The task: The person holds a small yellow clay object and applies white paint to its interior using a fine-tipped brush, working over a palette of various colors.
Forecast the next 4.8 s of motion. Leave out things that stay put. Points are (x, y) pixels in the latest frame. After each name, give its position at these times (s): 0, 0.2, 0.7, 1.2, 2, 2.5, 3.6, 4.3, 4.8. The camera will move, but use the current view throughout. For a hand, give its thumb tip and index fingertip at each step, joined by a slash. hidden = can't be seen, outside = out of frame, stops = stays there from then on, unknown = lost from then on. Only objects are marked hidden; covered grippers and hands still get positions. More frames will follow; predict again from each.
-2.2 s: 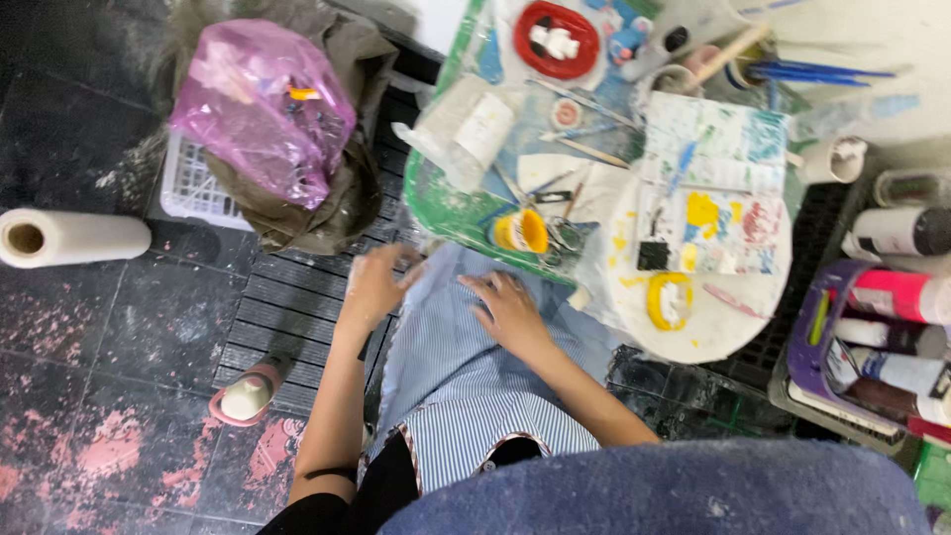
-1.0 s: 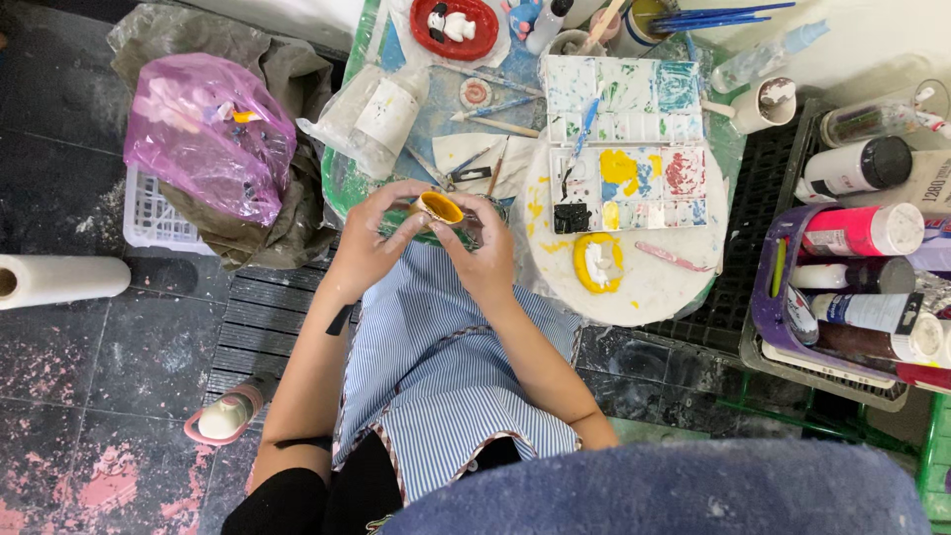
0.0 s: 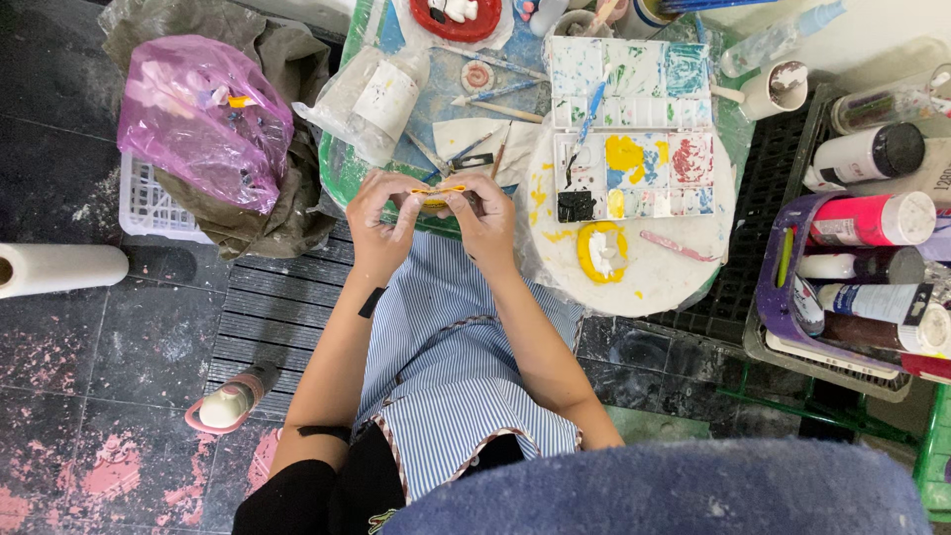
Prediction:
yellow acrylic paint tube: (437, 198) (434, 195) (435, 192) (437, 188) (444, 194) (437, 199) (443, 190) (449, 189) (429, 119)
left hand: (421, 194)/(416, 190) (418, 189)/(410, 194) (414, 191)/(407, 203) (412, 185)/(405, 200) (422, 202)/(422, 183) (419, 200)/(419, 185) (425, 193)/(428, 181) (420, 187)/(426, 177) (392, 115)/(397, 103)
right hand: (451, 194)/(447, 189) (449, 192)/(446, 188) (452, 182)/(444, 185) (448, 188)/(459, 179) (447, 192)/(457, 186) (447, 199)/(450, 188) (446, 193)/(451, 183) (441, 194)/(450, 182) (458, 219)/(490, 178)

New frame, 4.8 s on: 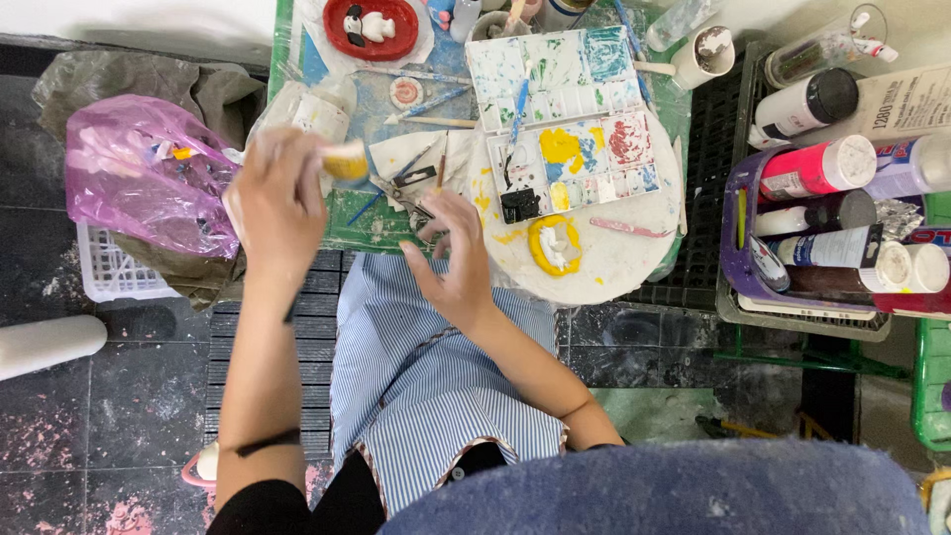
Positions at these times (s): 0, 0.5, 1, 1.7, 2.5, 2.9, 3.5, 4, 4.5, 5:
yellow acrylic paint tube: (343, 160) (492, 142) (735, 215) (750, 107) (736, 96) (715, 101) stops
left hand: (315, 158)/(318, 146) (462, 133)/(478, 117) (683, 225)/(718, 190) (595, 157)/(620, 125) (503, 188)/(513, 156) (478, 202)/(484, 192) (390, 241)/(387, 234) (383, 252)/(390, 240) (381, 254)/(396, 270) (374, 246)/(372, 212)
right hand: (406, 245)/(428, 200) (523, 252)/(545, 225) (699, 222)/(721, 216) (755, 109)/(765, 107) (725, 121)/(749, 108) (756, 186)/(724, 176) (585, 279)/(593, 281) (597, 294)/(631, 264) (623, 288)/(614, 274) (632, 279)/(661, 256)

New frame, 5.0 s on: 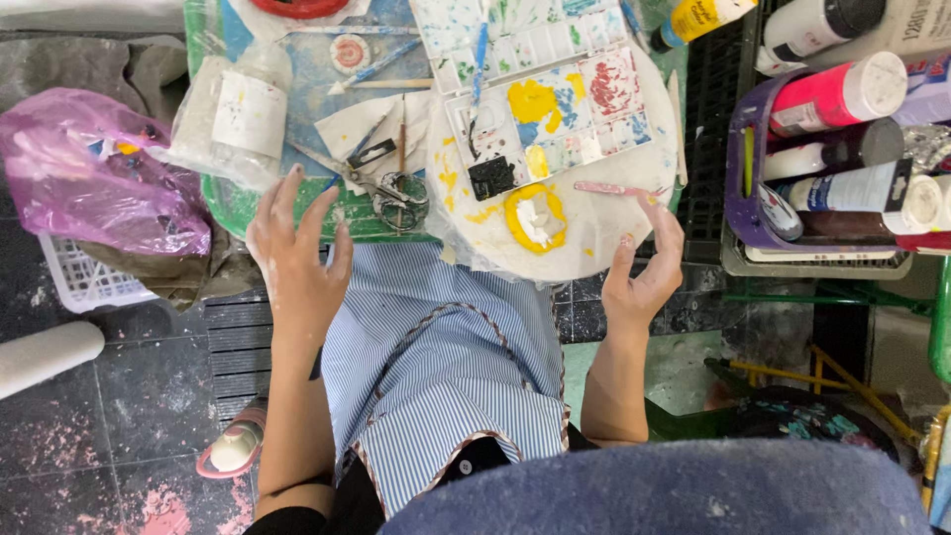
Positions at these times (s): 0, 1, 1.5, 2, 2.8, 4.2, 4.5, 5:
blue-handled painting tool with black tip: (478, 68) (478, 68) (496, 90) (645, 187) (511, 222) (533, 228) (545, 237) (556, 235)
metal scissors: (363, 181) (363, 181) (363, 181) (363, 181) (363, 181) (268, 193) (267, 150) (313, 151)
left hand: (341, 228)/(332, 192) (358, 205)/(351, 195) (334, 210)/(329, 193) (369, 170)/(361, 159) (123, 204)/(108, 191) (422, 198)/(392, 188) (355, 155)/(340, 142) (346, 152)/(331, 144)
right hand: (627, 234)/(658, 205) (597, 100)/(585, 81) (520, 61)/(502, 53) (626, 200)/(643, 183) (507, 243)/(513, 226) (533, 259)/(535, 238) (546, 262)/(546, 243) (554, 263)/(557, 243)

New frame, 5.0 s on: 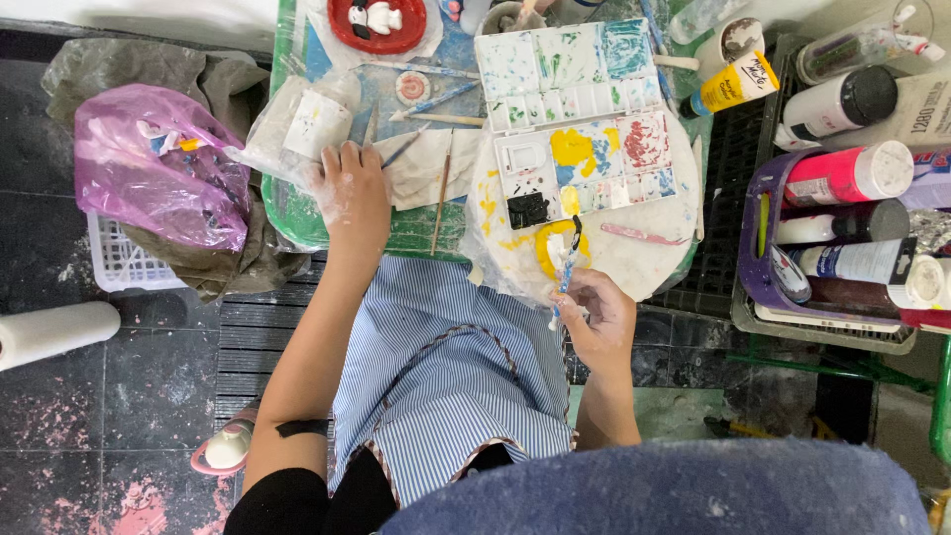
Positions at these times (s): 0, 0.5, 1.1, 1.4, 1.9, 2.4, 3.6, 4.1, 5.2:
blue-handled painting tool with black tip: (566, 272) (572, 277) (588, 286) (596, 285) (562, 280) (566, 281) (473, 280) (472, 280) (416, 259)
thin blue paintbrush: (398, 152) (409, 156) (510, 99) (544, 124) stops
thin brown wooden paintbrush: (441, 195) (441, 195) (441, 195) (443, 186) (446, 175) (404, 113) stops
left hand: (382, 170)/(369, 160) (387, 173)/(374, 164) (493, 117)/(492, 96) (534, 100)/(519, 61) (440, 197)/(430, 198) (383, 131)/(374, 126) (374, 129)/(374, 105) (396, 169)/(384, 150) (374, 231)/(379, 210)
right hand: (562, 298)/(566, 280) (565, 301)/(571, 281) (579, 307)/(587, 290) (585, 308)/(593, 291) (556, 304)/(562, 286) (560, 307)/(567, 289) (481, 307)/(480, 282) (476, 305)/(478, 279) (418, 281)/(428, 269)

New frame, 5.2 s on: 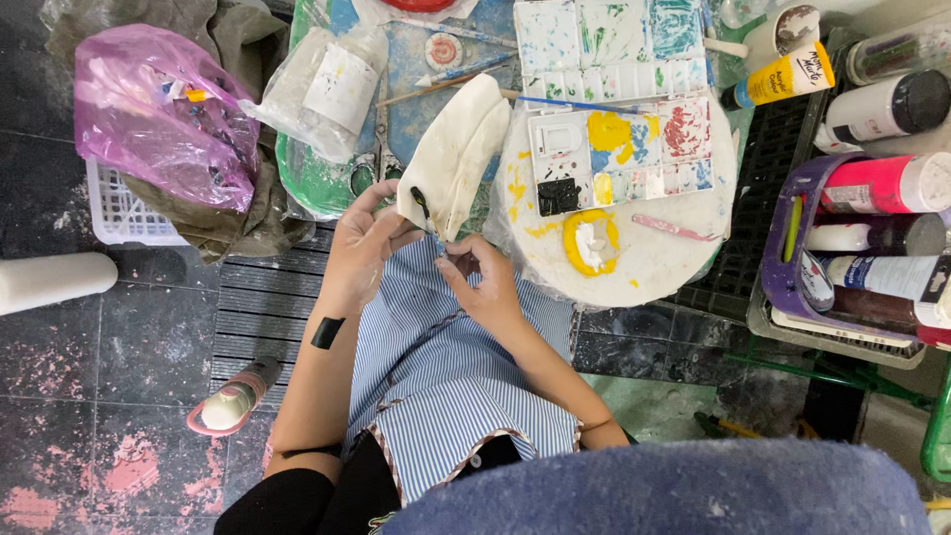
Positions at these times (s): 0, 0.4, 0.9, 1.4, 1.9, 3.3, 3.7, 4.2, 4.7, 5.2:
blue-handled painting tool with black tip: (438, 241) (444, 249) (448, 253) (451, 256) (453, 251) (447, 258) (461, 248) (441, 219) (436, 220) (435, 236)
white paper tissue: (453, 156) (458, 155) (443, 153) (421, 174) (448, 178) (440, 179) (433, 168) (447, 170) (451, 174) (451, 178)
left hand: (399, 209)/(404, 187) (411, 216)/(411, 194) (404, 201)/(406, 199) (382, 190)/(392, 181) (423, 232)/(427, 194) (408, 220)/(411, 198) (393, 195)/(382, 161) (411, 197)/(401, 170) (410, 193)/(400, 165) (408, 203)/(399, 171)
right hand: (439, 264)/(450, 252) (441, 267)/(454, 257) (448, 269)/(461, 259) (462, 276)/(463, 266) (461, 269)/(461, 267) (465, 277)/(463, 274) (474, 264)/(463, 260) (449, 238)/(442, 233) (445, 237)/(438, 236) (448, 253)/(439, 250)

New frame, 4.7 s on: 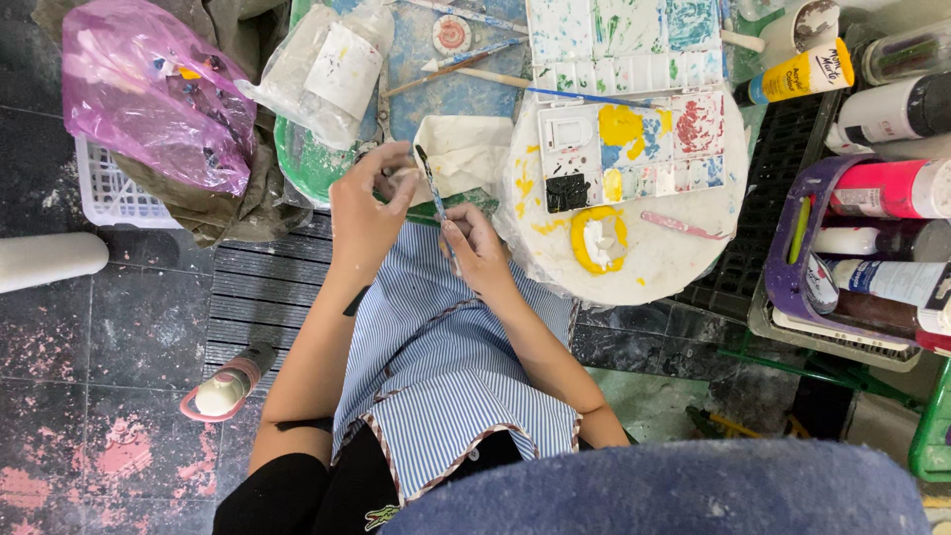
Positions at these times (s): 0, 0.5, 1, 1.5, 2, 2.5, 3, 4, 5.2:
blue-handled painting tool with black tip: (438, 205) (437, 221) (445, 237) (446, 241) (446, 241) (454, 245) (458, 248) (459, 253) (488, 242)
white paper tissue: (462, 155) (461, 159) (460, 181) (459, 184) (460, 184) (394, 108) (457, 176) (488, 197) (452, 165)
left hand: (413, 175)/(404, 147) (410, 186)/(402, 152) (415, 192)/(396, 161) (416, 195)/(393, 168) (418, 195)/(390, 175) (338, 153)/(314, 148) (391, 197)/(369, 173) (428, 223)/(396, 205) (397, 171)/(393, 155)
right hand: (447, 223)/(440, 221) (449, 239)/(441, 236) (451, 257)/(448, 252) (453, 263)/(454, 259) (457, 264)/(455, 260) (467, 275)/(467, 270) (472, 276)/(473, 262) (476, 271)/(477, 266) (499, 267)/(493, 259)

